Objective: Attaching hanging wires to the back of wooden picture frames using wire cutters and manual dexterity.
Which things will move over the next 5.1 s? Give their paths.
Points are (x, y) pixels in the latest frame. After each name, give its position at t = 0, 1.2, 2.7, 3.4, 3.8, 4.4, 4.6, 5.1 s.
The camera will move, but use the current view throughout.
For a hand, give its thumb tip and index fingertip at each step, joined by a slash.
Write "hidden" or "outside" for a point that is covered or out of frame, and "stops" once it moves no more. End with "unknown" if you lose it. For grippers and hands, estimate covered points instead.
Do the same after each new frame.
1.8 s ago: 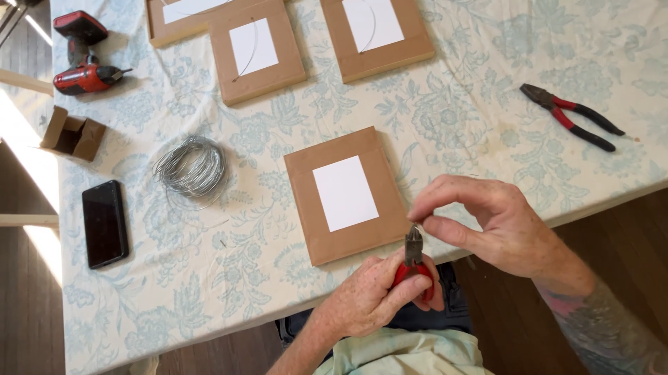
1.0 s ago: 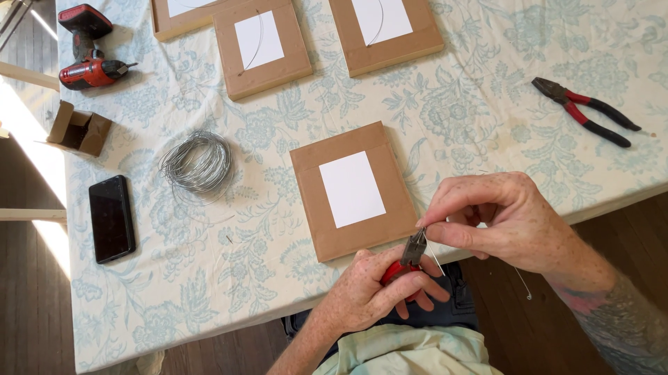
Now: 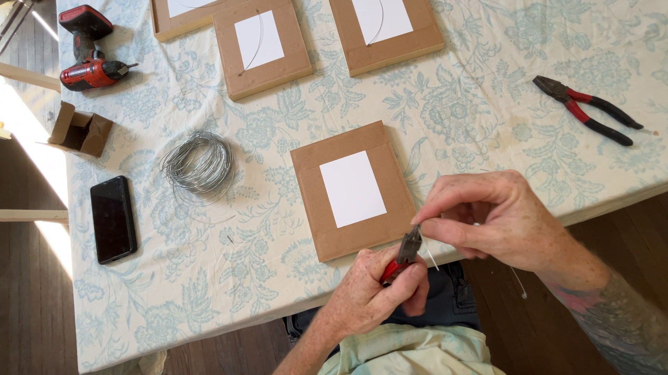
small red-handled wire cutters: (403, 258) (364, 252) (418, 286) (409, 259) (410, 257) (411, 257) (412, 256) (408, 251)
short length of silver wire: (501, 253) (387, 220) (527, 277) (483, 243) (475, 233) (497, 251) (498, 252) (506, 236)
left hand: (424, 268)/(416, 297) (380, 246)/(378, 262) (444, 295)/(433, 314) (427, 261)/(425, 284) (427, 262)/(422, 285) (428, 262)/(422, 284) (430, 260)/(422, 284) (423, 258)/(409, 280)
right hand: (424, 229)/(418, 227) (533, 186)/(518, 177) (428, 249)/(439, 238) (432, 252)/(428, 239) (437, 232)/(437, 234) (434, 232)/(432, 222) (435, 234)/(432, 223) (444, 232)/(436, 237)

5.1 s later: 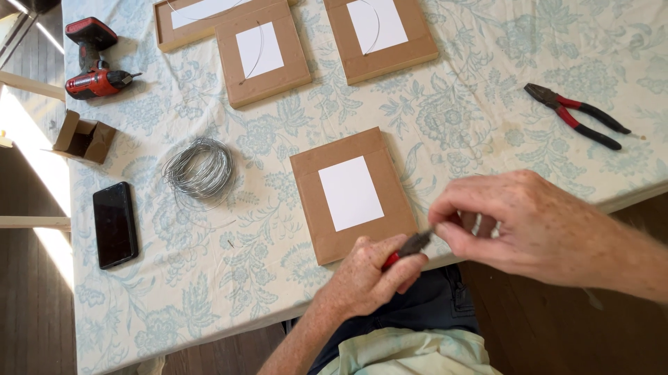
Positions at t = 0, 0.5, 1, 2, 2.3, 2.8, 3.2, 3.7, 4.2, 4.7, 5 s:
small red-handled wire cutters: (407, 250) (402, 246) (413, 254) (414, 253) (410, 252) (417, 258) (418, 262) (419, 262) (419, 262) (416, 259) (419, 264)
short length of silver wire: (501, 233) (509, 241) (509, 255) (497, 243) (517, 249) (505, 251) (534, 262) (507, 252) (534, 263) (510, 255) (509, 260)
left hand: (422, 257)/(409, 279) (417, 252)/(408, 277) (427, 260)/(415, 289) (425, 262)/(413, 275) (423, 259)/(413, 282) (435, 266)/(423, 293) (435, 269)/(423, 295) (435, 270)/(426, 296) (437, 270)/(424, 297) (432, 268)/(424, 296) (436, 274)/(424, 298)
right hand: (441, 231)/(434, 235) (432, 246)/(425, 239) (439, 237)/(442, 234) (448, 240)/(440, 226) (442, 243)/(431, 248) (453, 257)/(449, 226) (438, 227)/(442, 246) (466, 248)/(447, 224) (443, 245)/(444, 264) (457, 259)/(444, 229) (447, 248)/(450, 238)

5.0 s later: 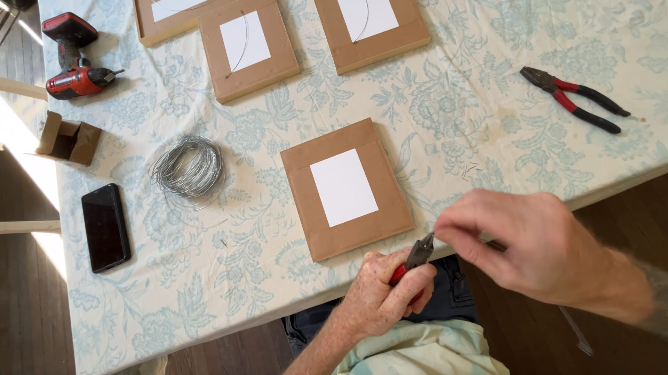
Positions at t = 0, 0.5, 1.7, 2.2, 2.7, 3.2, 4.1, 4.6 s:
small red-handled wire cutters: (413, 259) (411, 257) (416, 258) (414, 258) (413, 258) (410, 255) (442, 239) (446, 216)
short length of silver wire: (506, 253) (514, 251) (521, 261) (517, 245) (524, 249) (554, 249) (396, 176) (399, 139)
left hand: (431, 269)/(420, 294) (428, 266)/(415, 297) (431, 269)/(421, 292) (429, 268)/(418, 295) (430, 267)/(418, 293) (429, 260)/(416, 304) (406, 221)/(406, 227) (405, 195)/(404, 205)
right hand: (442, 243)/(444, 232) (448, 239)/(442, 220) (447, 251)/(443, 226) (450, 266)/(457, 215) (449, 244)/(443, 217) (460, 190)/(428, 177) (433, 254)/(461, 275) (439, 228)/(425, 227)

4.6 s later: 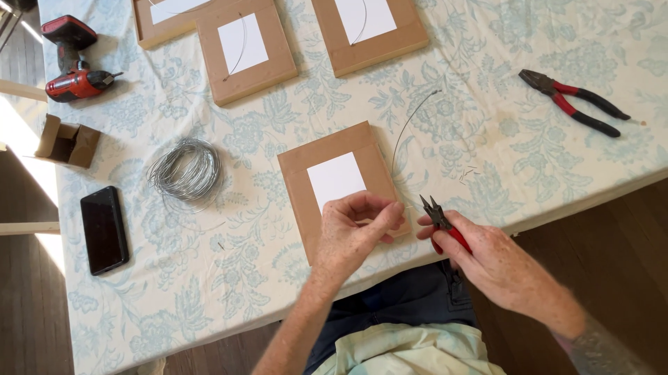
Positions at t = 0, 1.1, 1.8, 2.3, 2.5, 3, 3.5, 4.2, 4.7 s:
small red-handled wire cutters: (444, 225) (429, 218) (428, 228) (440, 239) (438, 233) (476, 219) (471, 230) (468, 215) (472, 221)
short length of silver wire: (396, 149) (392, 164) (390, 138) (402, 172) (389, 148) (392, 170) (393, 165) (398, 147) (416, 190)
left hand: (401, 205)/(401, 214) (414, 216)/(406, 199) (415, 225)/(409, 204) (425, 239)/(412, 206) (425, 229)/(419, 211) (417, 215)/(423, 211) (415, 209)/(417, 204) (425, 233)/(426, 226) (442, 240)/(442, 235)
right hand: (436, 238)/(422, 235) (422, 230)/(437, 232) (422, 240)/(432, 228) (418, 239)/(431, 250) (418, 236)/(423, 240) (435, 231)/(430, 213) (426, 232)/(428, 219) (439, 224)/(438, 219) (454, 231)/(447, 234)

